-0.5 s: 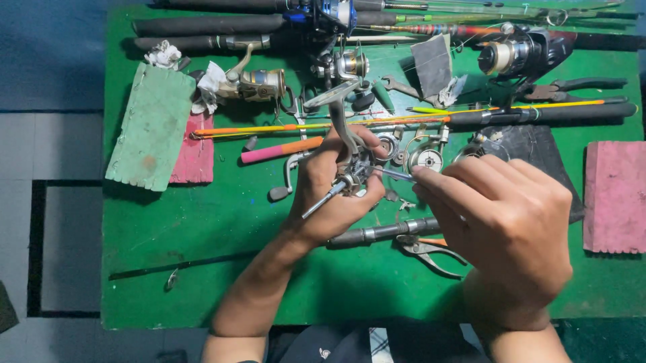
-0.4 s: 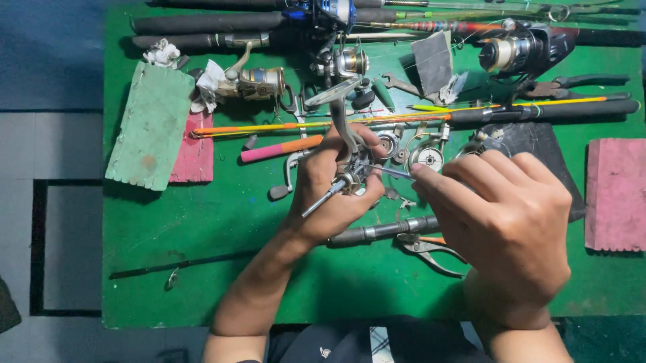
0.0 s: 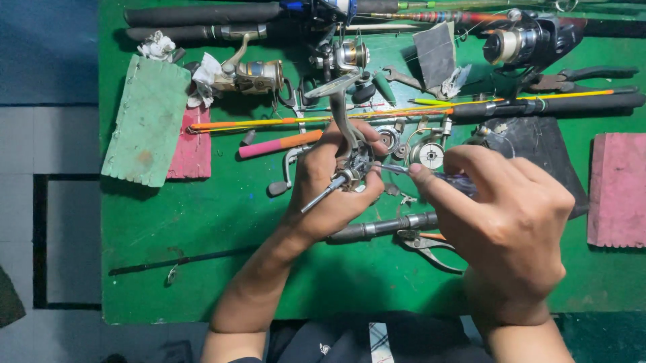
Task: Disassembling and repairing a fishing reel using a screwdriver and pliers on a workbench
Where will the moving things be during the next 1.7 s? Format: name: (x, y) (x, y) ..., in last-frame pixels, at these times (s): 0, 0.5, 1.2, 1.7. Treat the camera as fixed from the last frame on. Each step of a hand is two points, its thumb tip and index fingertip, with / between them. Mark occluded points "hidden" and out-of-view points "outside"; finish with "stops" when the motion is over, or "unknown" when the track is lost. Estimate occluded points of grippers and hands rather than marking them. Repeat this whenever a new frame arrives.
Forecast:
right hand: (440, 158)/(410, 175) (410, 161)/(400, 165) (419, 164)/(403, 173) (429, 166)/(424, 171)

